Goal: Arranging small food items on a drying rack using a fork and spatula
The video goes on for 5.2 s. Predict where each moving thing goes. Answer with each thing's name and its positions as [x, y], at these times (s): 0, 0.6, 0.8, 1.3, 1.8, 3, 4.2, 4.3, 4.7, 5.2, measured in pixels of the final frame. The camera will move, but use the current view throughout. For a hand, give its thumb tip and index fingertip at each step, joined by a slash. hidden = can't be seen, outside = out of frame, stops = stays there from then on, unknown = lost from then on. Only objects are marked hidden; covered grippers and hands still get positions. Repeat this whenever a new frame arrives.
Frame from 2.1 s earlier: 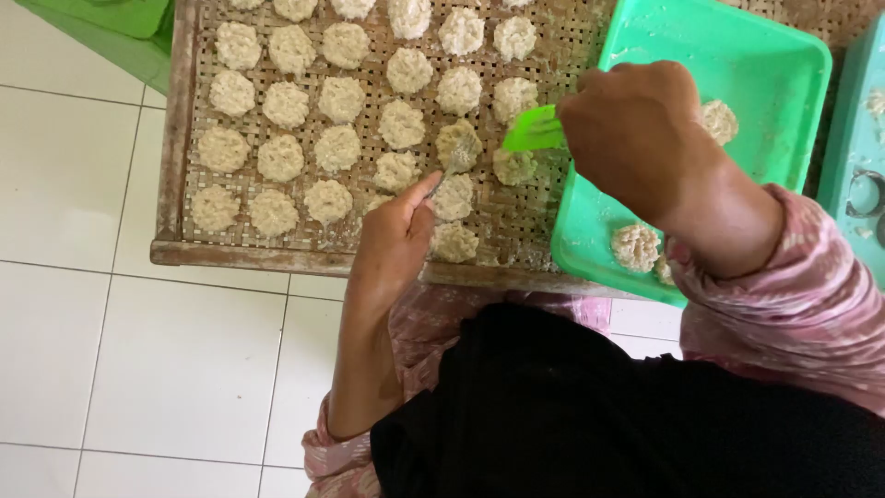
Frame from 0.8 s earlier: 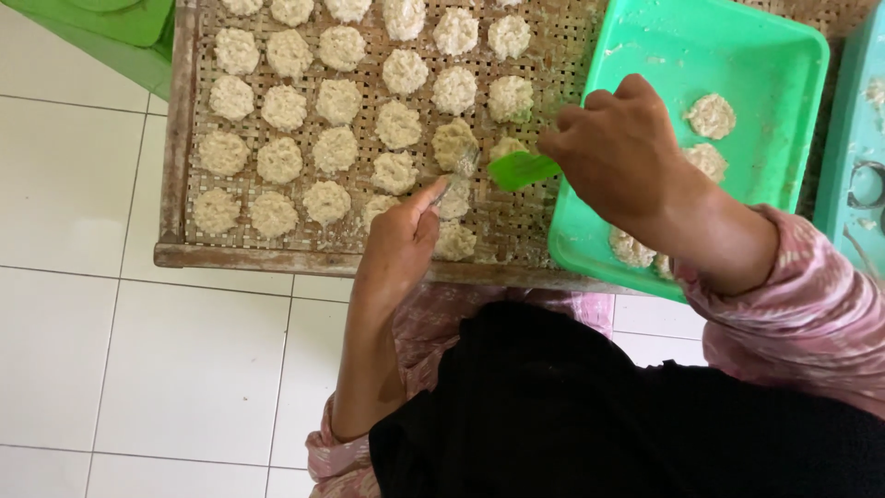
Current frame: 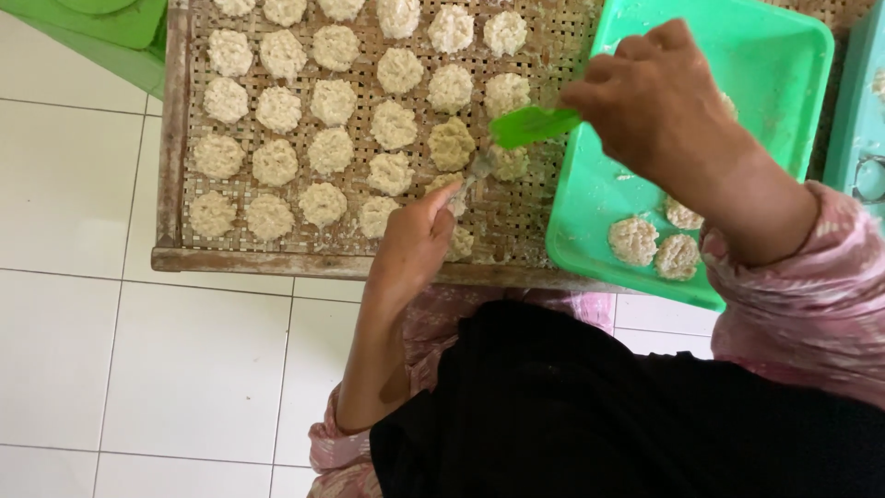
metal fork: [469, 178] [477, 182] [476, 180] [482, 182] [468, 174] [563, 234] [576, 238] stops
small green spatula: [550, 123] [569, 129] [570, 130] [566, 134] [674, 108] [725, 163] [730, 231] [727, 234] [735, 205] [702, 212]
left hand: [446, 213]/[459, 180] [454, 216]/[467, 180] [454, 215]/[466, 178] [460, 213]/[473, 180] [439, 220]/[455, 178] [539, 257]/[549, 234] [544, 264]/[564, 238] stops
right hand: [591, 94]/[577, 103] [622, 111]/[597, 102] [617, 104]/[597, 102] [608, 112]/[594, 115] [736, 103]/[718, 99] [788, 151]/[759, 147] [800, 224]/[765, 217] [802, 238]/[761, 226] [800, 192]/[772, 184] [755, 197]/[733, 192]

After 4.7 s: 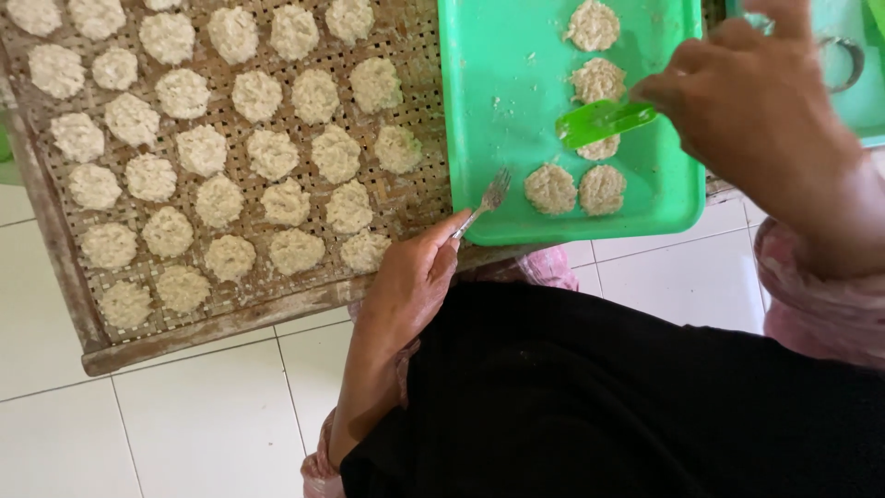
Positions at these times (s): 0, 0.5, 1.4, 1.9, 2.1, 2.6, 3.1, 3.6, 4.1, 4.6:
metal fork: [478, 212] [477, 211] [484, 213] [485, 214] [483, 216] [515, 221] [502, 217] [512, 209] [513, 212] [498, 214]
small green spatula: [619, 119] [590, 137] [595, 182] [597, 188] [637, 183] [619, 191] [654, 201] [627, 219] [613, 214] [600, 175]
round rice patty: [550, 190] [550, 190] [550, 190] [550, 190] [550, 190] [550, 190] [550, 190] [550, 190] [553, 193] [536, 180]
left hand: [452, 249]/[469, 213] [452, 247]/[468, 216] [463, 246]/[472, 217] [461, 252]/[471, 219] [463, 251]/[472, 219] [490, 258]/[503, 222] [476, 257]/[490, 219] [491, 252]/[498, 211] [493, 254]/[500, 215] [472, 255]/[490, 215]
right hand: [674, 85]/[647, 86] [632, 106]/[612, 107] [630, 187]/[620, 172] [630, 195]/[616, 171] [700, 194]/[669, 175] [661, 198]/[643, 176] [703, 208]/[691, 189] [679, 230]/[678, 218] [655, 227]/[649, 211] [631, 184]/[611, 163]

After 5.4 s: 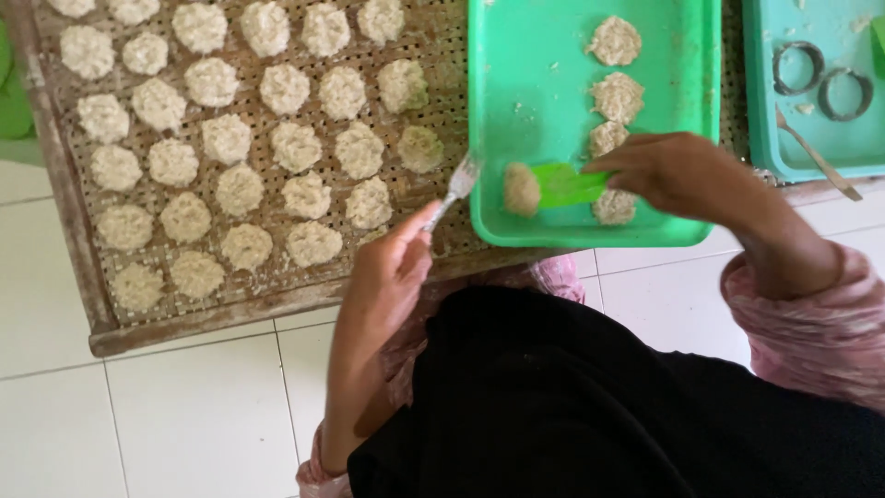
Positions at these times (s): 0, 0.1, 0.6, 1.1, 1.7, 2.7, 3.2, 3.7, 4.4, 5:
metal fork: [448, 199] [414, 195] [381, 217] [412, 223] [412, 220] [386, 225] [387, 229] [380, 227] [377, 225] [377, 233]
small green spatula: [581, 183] [602, 166] [465, 152] [457, 153] [454, 140] [440, 139] [450, 143] [433, 132] [438, 157] [449, 135]
round rice patty: [521, 190] [535, 171] [433, 188] [425, 190] [429, 185] stops
left hand: [428, 246]/[437, 205] [395, 251]/[401, 200] [360, 264]/[375, 217] [388, 259]/[406, 222] [389, 259]/[403, 221] [365, 266]/[377, 229] [364, 271]/[379, 233] [360, 265]/[370, 228] stops
right hand: [610, 180]/[587, 168] [640, 173]/[612, 150] [499, 121]/[470, 130] [483, 121]/[462, 137] [488, 102]/[483, 116] [467, 100]/[437, 111] [484, 111]/[461, 119] [480, 99]/[447, 107] [484, 132]/[457, 135] [487, 107]/[464, 112]

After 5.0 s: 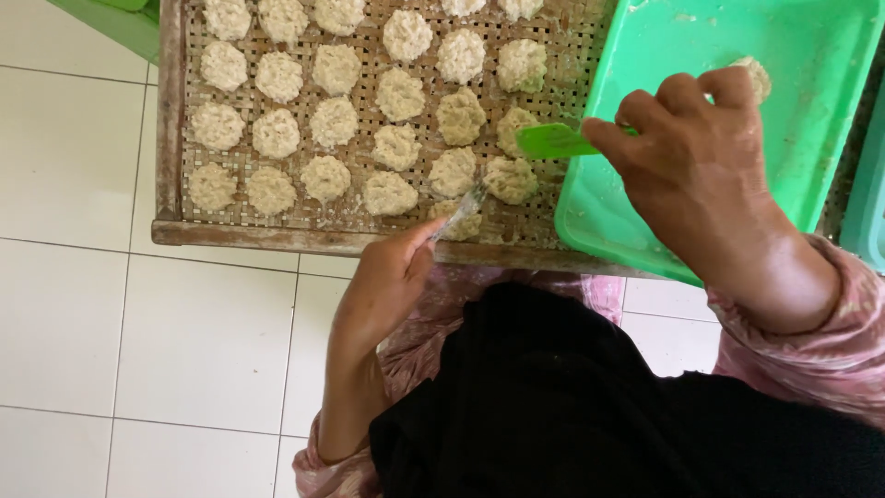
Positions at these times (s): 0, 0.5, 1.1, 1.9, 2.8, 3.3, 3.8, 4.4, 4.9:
metal fork: [456, 216] [477, 220] [462, 215] [465, 188] [644, 164] [667, 238] [646, 251] [621, 243] [653, 231]
small green spatula: [570, 140] [546, 167] [541, 160] [545, 147] outside [840, 243] [852, 222] [823, 236] [820, 210]
left hand: [430, 245]/[446, 212] [450, 253]/[470, 219] [435, 249]/[451, 215] [441, 222]/[454, 190] [598, 205]/[629, 168] [623, 264]/[649, 241] [599, 279]/[626, 251] [589, 283]/[597, 252] [623, 265]/[643, 236]
right hand: [619, 122]/[595, 121] [599, 152]/[576, 148] [592, 159]/[559, 133] [593, 139]/[581, 138] outside outside outside [857, 266]/[849, 234] [846, 252]/[859, 216]

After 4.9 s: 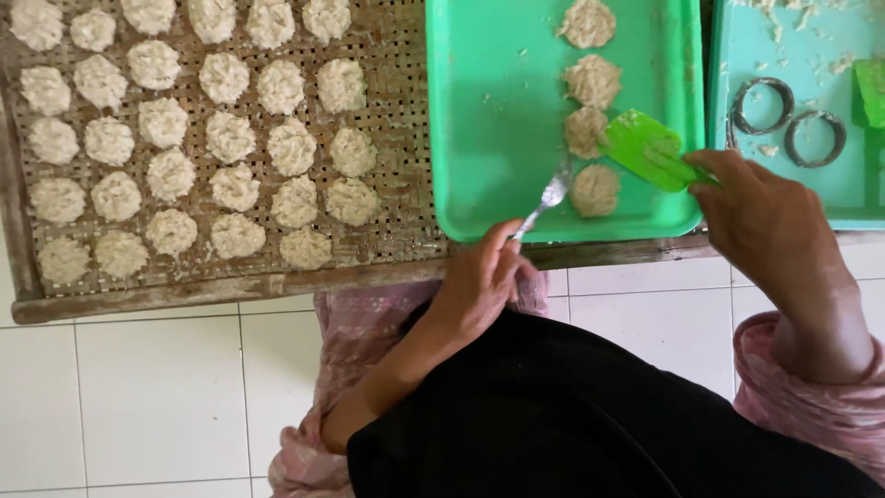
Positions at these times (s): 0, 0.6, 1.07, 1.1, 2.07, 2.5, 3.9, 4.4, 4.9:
metal fork: [536, 212] [529, 216] [550, 201] [552, 202] [547, 211] [531, 213] [240, 134] outside outside
small green spatula: [671, 163] [672, 172] [642, 183] [647, 179] [666, 148] [661, 176] [509, 97] outside outside
round rice patty: [595, 191] [595, 191] [595, 191] [595, 191] [595, 191] [600, 196] [351, 78] outside outside
left hand: [519, 248]/[530, 218] [498, 254]/[513, 223] [519, 233]/[534, 207] [522, 232]/[537, 205] [519, 239]/[539, 205] [497, 251]/[512, 217] [221, 192]/[225, 141] outside outside
right hand: [701, 195]/[700, 162] [743, 164]/[726, 172] [713, 164]/[699, 182] [725, 159]/[702, 176] [714, 136]/[709, 142] [701, 149]/[682, 145] [542, 126]/[524, 75] outside outside

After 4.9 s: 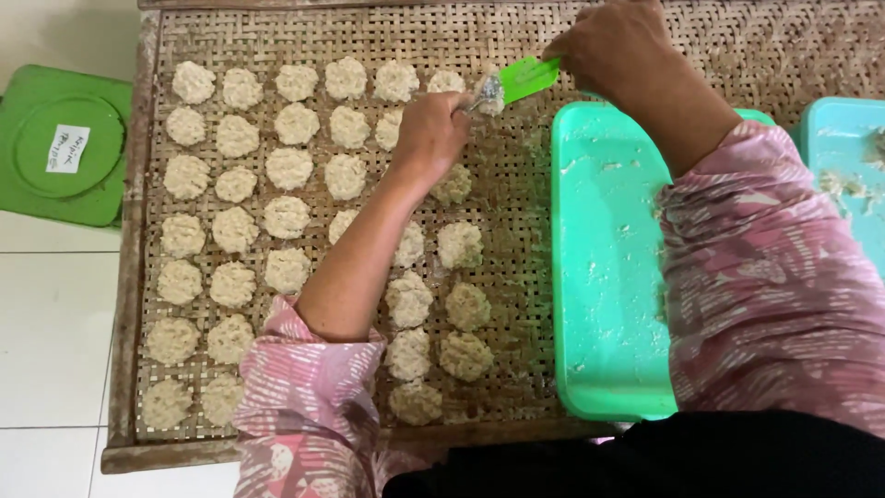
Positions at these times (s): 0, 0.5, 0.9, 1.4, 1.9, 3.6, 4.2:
metal fork: [476, 101] [462, 93] [460, 108] [465, 84] [458, 97] [499, 131] [580, 223]
small green spatula: [541, 73] [542, 39] [538, 72] [533, 59] [542, 82] [704, 118] [727, 215]
left hand: [462, 117]/[476, 102] [449, 104]/[458, 97] [446, 122]/[456, 115] [456, 94]/[465, 104] [445, 111]/[451, 102] [479, 150]/[494, 129] [566, 233]/[576, 226]
right hand: [564, 53]/[553, 53] [581, 30]/[573, 24] [575, 74]/[570, 71] [558, 53]/[543, 44] [575, 72]/[555, 71] [809, 161]/[787, 149] [770, 227]/[750, 214]

